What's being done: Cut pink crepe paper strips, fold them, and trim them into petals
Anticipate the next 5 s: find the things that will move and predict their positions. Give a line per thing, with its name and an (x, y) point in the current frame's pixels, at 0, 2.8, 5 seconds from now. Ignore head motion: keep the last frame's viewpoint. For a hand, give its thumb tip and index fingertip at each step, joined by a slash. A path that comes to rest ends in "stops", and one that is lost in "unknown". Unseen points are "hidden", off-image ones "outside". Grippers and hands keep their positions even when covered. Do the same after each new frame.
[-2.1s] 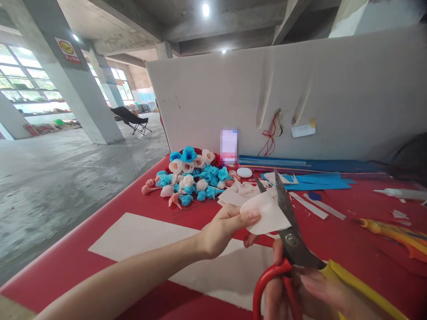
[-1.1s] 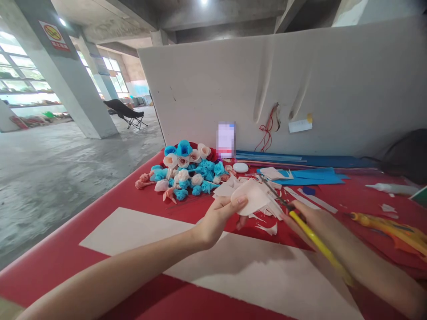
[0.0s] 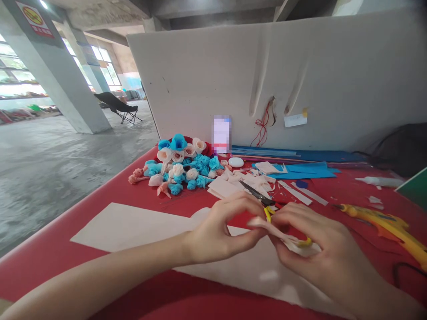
small stack of pink paper petals: (277, 232) (298, 253) (288, 257)
right hand: (276, 231)/(269, 232) (282, 249)/(285, 283) (281, 252)/(284, 259)

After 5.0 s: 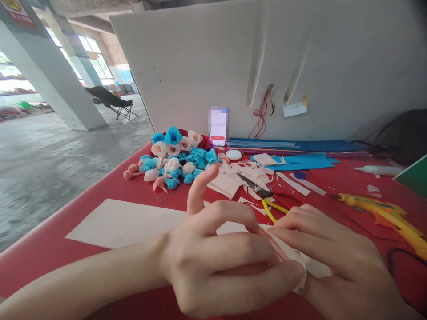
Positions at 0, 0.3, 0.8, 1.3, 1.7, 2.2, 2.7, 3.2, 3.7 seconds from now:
small stack of pink paper petals: (284, 249) (278, 244) (260, 214) (249, 202) (229, 202) (230, 212) (226, 214) (204, 211) (209, 211)
wide stack of pink paper petals: hidden hidden hidden (207, 221) (206, 220) (205, 218) (204, 216) (185, 212) (183, 211)
left hand: (273, 256)/(293, 275) (274, 241)/(283, 229) (256, 222)/(253, 207) (208, 229)/(218, 221) (209, 234)/(226, 224) (209, 230)/(223, 229) (194, 219)/(210, 215) (176, 218)/(191, 212) (181, 213)/(194, 211)
right hand: (276, 244)/(280, 251) (278, 242)/(271, 255) (267, 206)/(266, 211) (257, 194)/(254, 197) (231, 193)/(232, 198) (226, 207)/(232, 214) (225, 212)/(229, 216) (202, 207)/(207, 210) (208, 204)/(213, 206)

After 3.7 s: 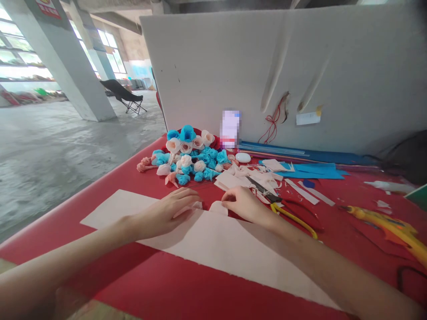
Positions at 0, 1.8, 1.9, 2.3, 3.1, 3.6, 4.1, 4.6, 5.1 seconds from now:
wide stack of pink paper petals: (196, 206) hidden hidden (192, 198) stops
folded pink crepe paper rectangle: (230, 180) (230, 180) (230, 182) (233, 188) (313, 175) (287, 174) (292, 189) (293, 199) (305, 207)
left hand: (193, 208)/(205, 207) (206, 212)/(205, 217) (210, 213)/(210, 219) unknown
right hand: (218, 202)/(221, 205) (229, 182)/(230, 180) (231, 182)/(232, 176) (232, 178)/(233, 178) (278, 194)/(277, 201) (284, 189)/(279, 196) (296, 187)/(281, 185) (288, 200)/(274, 190) (302, 213)/(304, 213)

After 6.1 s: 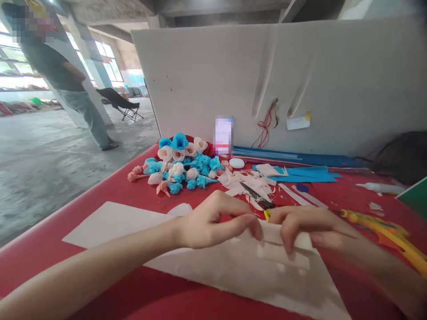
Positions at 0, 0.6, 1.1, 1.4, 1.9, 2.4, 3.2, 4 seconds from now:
folded pink crepe paper rectangle: (280, 243) (283, 255) (278, 233) (278, 233) (281, 222) (273, 225) (271, 263) (272, 249)
left hand: (256, 218)/(261, 247) (261, 223)/(264, 252) (257, 218)/(263, 237) (253, 233)/(274, 240) (252, 232)/(255, 250) (255, 203)/(254, 225) (271, 270)/(264, 276) (267, 244)/(252, 255)
right hand: (299, 237)/(290, 263) (283, 240)/(297, 275) unknown

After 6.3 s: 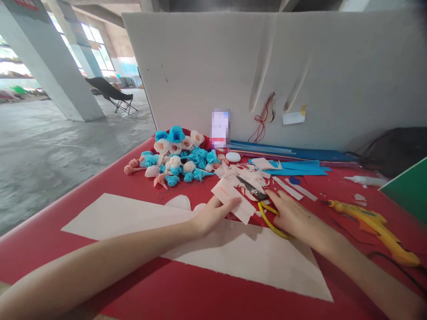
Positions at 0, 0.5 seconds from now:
scissors with red and yellow handles: (263, 198) (279, 176)
right hand: (280, 215)/(264, 193) (273, 179)/(276, 194)

